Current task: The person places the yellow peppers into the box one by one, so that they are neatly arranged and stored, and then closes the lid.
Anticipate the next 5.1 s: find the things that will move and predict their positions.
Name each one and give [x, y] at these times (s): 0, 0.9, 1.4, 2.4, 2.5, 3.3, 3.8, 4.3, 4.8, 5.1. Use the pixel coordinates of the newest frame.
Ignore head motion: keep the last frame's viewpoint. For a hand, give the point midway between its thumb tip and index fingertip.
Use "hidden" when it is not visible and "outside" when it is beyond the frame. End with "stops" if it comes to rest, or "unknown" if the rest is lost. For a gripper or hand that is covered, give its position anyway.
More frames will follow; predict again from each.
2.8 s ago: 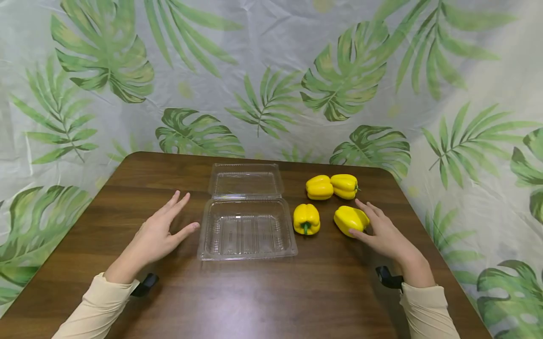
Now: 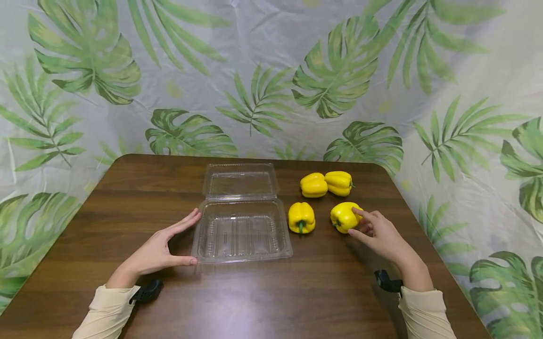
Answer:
yellow bell pepper: [346, 218] [345, 218] [345, 220] [346, 219] [345, 219] [344, 212] [341, 203] [334, 197] [316, 191] [303, 189]
right hand: [352, 220] [354, 219] [354, 221] [351, 216] [351, 216] [350, 209] [348, 201] [342, 194] [323, 188] [310, 186]

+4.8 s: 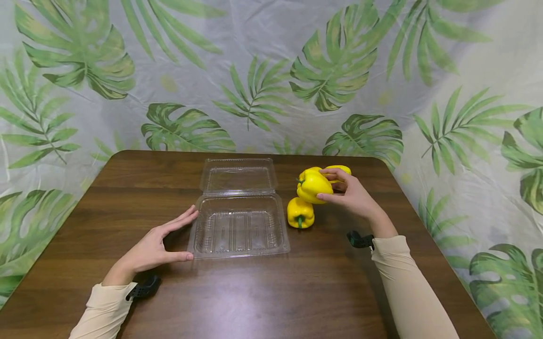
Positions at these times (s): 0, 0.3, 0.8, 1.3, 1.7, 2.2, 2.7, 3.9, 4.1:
yellow bell pepper: [315, 186] [302, 184] [282, 183] [262, 184] [249, 188] [230, 196] [222, 207] [221, 217] [222, 218]
right hand: [322, 183] [308, 181] [288, 179] [267, 181] [253, 185] [234, 192] [226, 203] [224, 213] [226, 213]

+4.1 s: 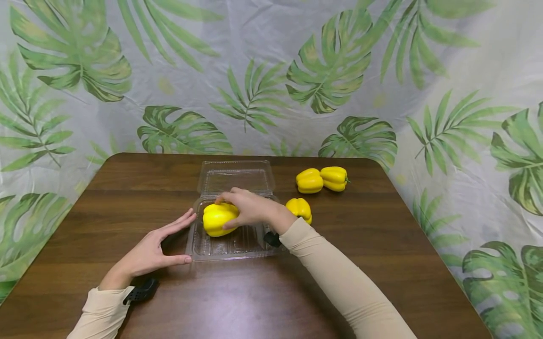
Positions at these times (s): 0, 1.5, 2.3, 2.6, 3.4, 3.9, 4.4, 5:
right hand: [224, 215] [227, 214] [249, 200] [263, 197] [287, 196] [291, 201] [296, 206] [301, 207]

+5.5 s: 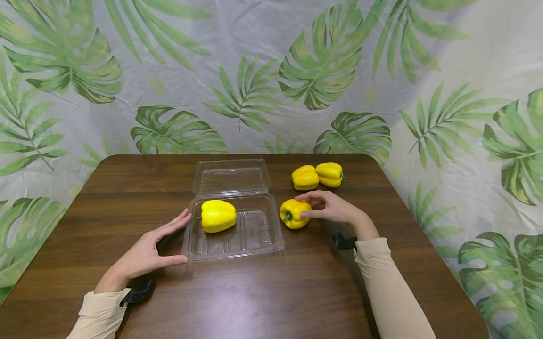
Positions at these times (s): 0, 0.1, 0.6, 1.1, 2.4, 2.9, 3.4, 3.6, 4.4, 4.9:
yellow bell pepper: [294, 214] [295, 214] [296, 215] [297, 215] [296, 215] [296, 215] [297, 214] [297, 212] [290, 198] [283, 192]
right hand: [303, 206] [305, 207] [309, 211] [310, 205] [301, 209] [301, 209] [300, 208] [302, 206] [296, 192] [289, 187]

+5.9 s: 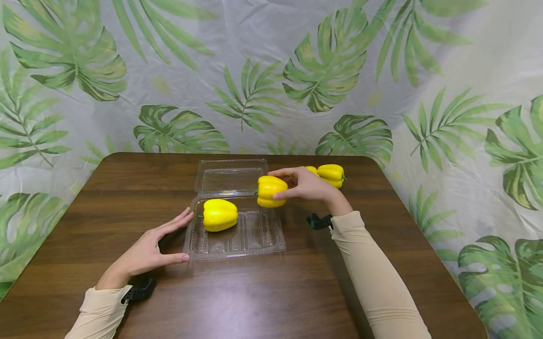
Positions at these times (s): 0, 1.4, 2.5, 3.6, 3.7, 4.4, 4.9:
yellow bell pepper: [271, 191] [256, 203] [249, 210] stops
right hand: [275, 186] [257, 197] [249, 204] [251, 210] stops

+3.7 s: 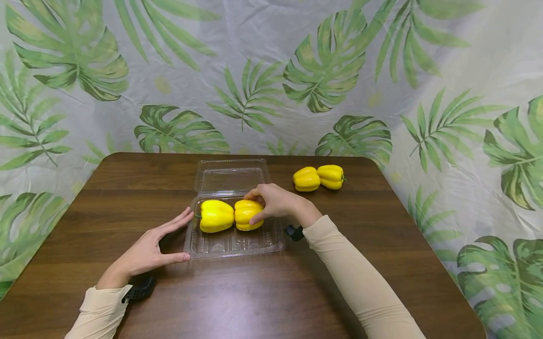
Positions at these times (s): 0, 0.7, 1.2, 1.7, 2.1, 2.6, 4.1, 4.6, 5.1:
right hand: [250, 210] [250, 208] [250, 209] [252, 207] [259, 198] [279, 179] [303, 176] [304, 179] [306, 185]

